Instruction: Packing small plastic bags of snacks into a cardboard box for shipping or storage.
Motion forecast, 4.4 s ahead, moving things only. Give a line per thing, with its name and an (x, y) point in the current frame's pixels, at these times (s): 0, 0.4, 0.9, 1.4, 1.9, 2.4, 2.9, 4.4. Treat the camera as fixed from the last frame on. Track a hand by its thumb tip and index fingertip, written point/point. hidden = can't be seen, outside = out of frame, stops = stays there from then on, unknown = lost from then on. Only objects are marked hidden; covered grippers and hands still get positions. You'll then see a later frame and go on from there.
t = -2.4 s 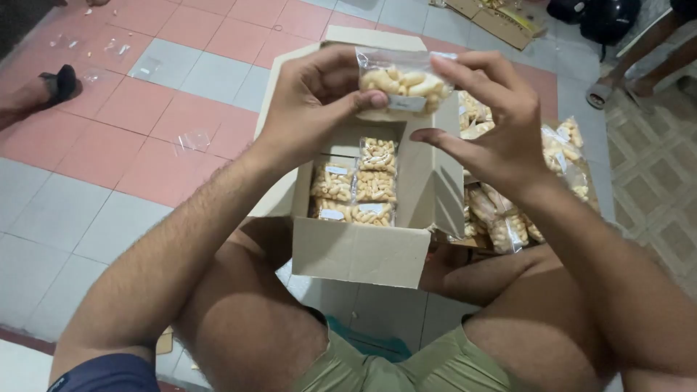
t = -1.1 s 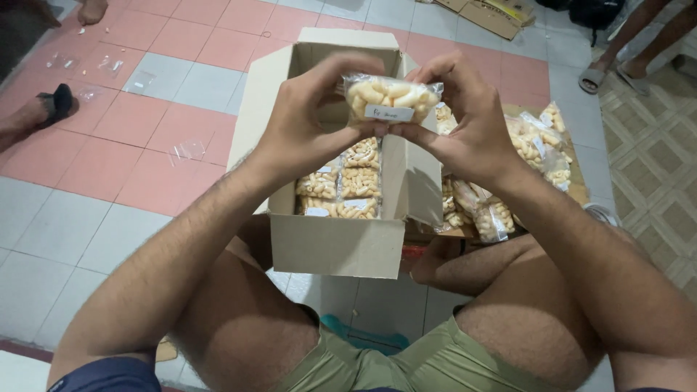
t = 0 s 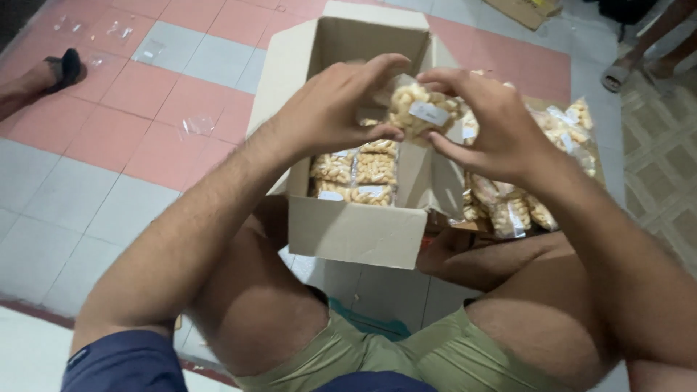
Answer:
small labeled clear bag of snacks: (420, 109) (379, 94) (330, 128) (341, 135) stops
small labeled clear zip bag of snacks: hidden hidden hidden hidden hidden (484, 130) (483, 129) (419, 88)
left hand: (399, 140)/(407, 66) (313, 66)/(295, 64) (303, 68)/(294, 76) (306, 70)/(294, 81) (330, 92)/(342, 51) (341, 125)/(342, 104) (342, 130)/(340, 111) (409, 83)/(410, 73)
right hand: (429, 136)/(419, 83) (401, 104)/(385, 79) (344, 134)/(339, 119) (337, 75)/(329, 72) (509, 94)/(493, 76) (503, 148)/(493, 122) (493, 146)/(482, 126) (441, 84)/(441, 71)

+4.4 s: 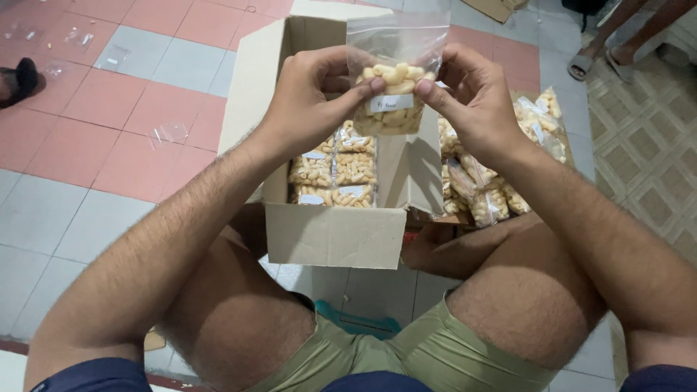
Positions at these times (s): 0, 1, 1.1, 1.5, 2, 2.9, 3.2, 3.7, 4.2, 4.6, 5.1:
small labeled clear zip bag of snacks: (394, 87) (396, 100) (396, 100) (399, 102) (392, 89) (395, 79) (393, 81) (406, 77) (426, 81) (429, 83) (421, 79)
left hand: (384, 83)/(385, 73) (388, 98)/(387, 86) (388, 98)/(389, 87) (390, 101)/(394, 88) (382, 89)/(384, 74) (382, 82)/(367, 74) (383, 77)/(369, 71) (389, 95)/(356, 15) (406, 125)/(410, 47) (411, 134)/(420, 56) (395, 100)/(409, 52)
right hand: (416, 83)/(415, 70) (417, 97)/(407, 77) (416, 99)/(407, 81) (422, 103)/(411, 84) (419, 105)/(419, 71) (434, 67)/(458, 24) (391, 135)/(406, 46) (407, 122)/(423, 46) (421, 121)/(442, 49) (424, 122)/(445, 50) (415, 91)/(441, 49)

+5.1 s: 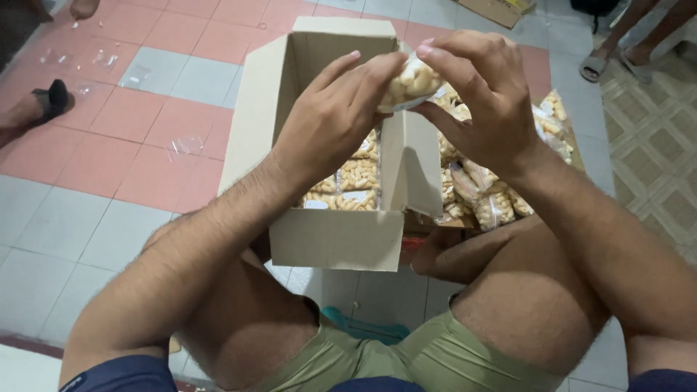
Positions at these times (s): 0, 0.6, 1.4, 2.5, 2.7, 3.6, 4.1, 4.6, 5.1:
small labeled clear zip bag of snacks: (412, 83) (362, 85) (362, 109) (358, 112) stops
left hand: (390, 104)/(398, 57) (342, 130)/(326, 60) (285, 114)/(292, 78) (285, 116)/(295, 79) (282, 114)/(292, 80) (281, 120)/(290, 85) (281, 115)/(292, 80) stops
right hand: (406, 94)/(426, 53) (372, 105)/(356, 49) (370, 93)/(365, 90) (360, 103)/(360, 97) (356, 124)/(356, 121) (346, 153)/(342, 146) (365, 168)/(366, 169) (359, 182)/(358, 168) (343, 175)/(343, 161)

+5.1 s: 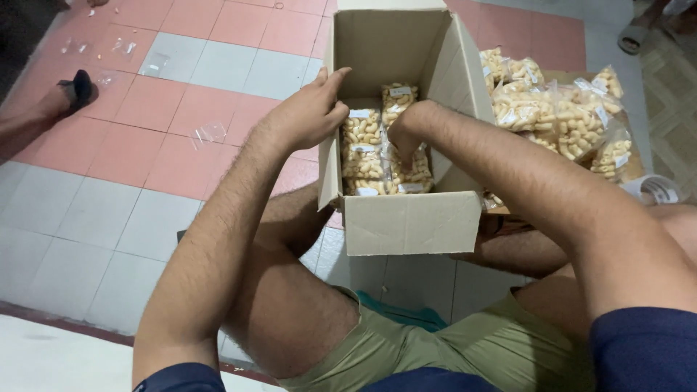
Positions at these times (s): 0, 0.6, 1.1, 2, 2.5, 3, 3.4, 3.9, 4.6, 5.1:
snack bag with red zip strip: hidden hidden hidden (611, 112) (580, 62) (482, 45) (481, 44) (479, 55) (468, 56) (461, 59)
left hand: (341, 105)/(347, 68) (344, 108)/(351, 70) (347, 106)/(358, 70) (363, 99)/(380, 73) (472, 109)/(472, 51) (474, 74)/(463, 20) (482, 69)/(469, 39) (472, 64)/(470, 42) (451, 51)/(443, 49) (445, 52)/(438, 53)
right hand: (393, 165)/(389, 151) (390, 153)/(387, 141) (533, 43)/(515, 43) (601, 135)/(593, 93) (576, 82)/(579, 11) (495, 58)/outside (493, 53)/(501, 31) (491, 63)/(490, 36) (491, 53)/outside (462, 103)/(489, 14)

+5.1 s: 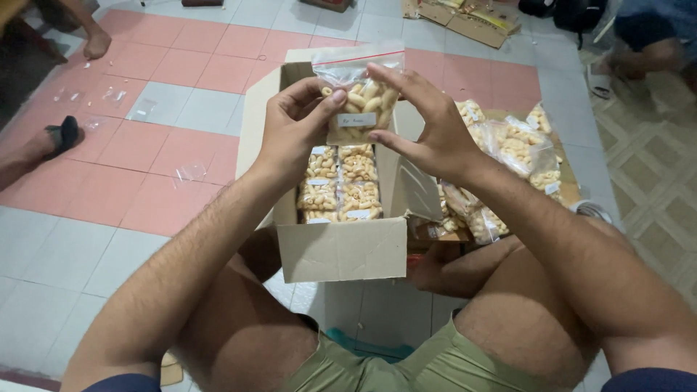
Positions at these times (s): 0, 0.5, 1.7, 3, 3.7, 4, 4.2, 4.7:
snack bag with red zip strip: (358, 101) (363, 105) (372, 111) (373, 102) (358, 119) (357, 124) (349, 116) (308, 137)
left hand: (343, 96)/(339, 97) (341, 98)/(347, 112) (368, 147)/(366, 85) (360, 126)/(356, 88) (366, 137)/(343, 94) (361, 140)/(343, 98) (348, 134)/(328, 92) (283, 156)/(256, 125)
right hand: (369, 138)/(372, 66) (365, 138)/(374, 72) (371, 135)/(374, 82) (372, 122)/(381, 76) (358, 150)/(357, 102) (365, 157)/(363, 107) (363, 145)/(355, 96) (316, 135)/(300, 113)

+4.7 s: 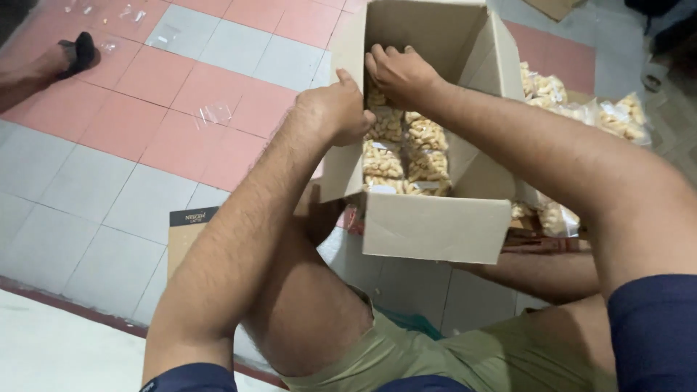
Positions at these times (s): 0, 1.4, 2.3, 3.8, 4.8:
left hand: (370, 112)/(339, 71) (373, 114)/(353, 73) (376, 115)/(354, 75) (396, 124)/(403, 65) (409, 115)/(409, 66)
right hand: (388, 92)/(377, 64) (378, 125)/(378, 129) (395, 194)/(382, 171) (582, 70)/(556, 62) (639, 134)/(591, 110)

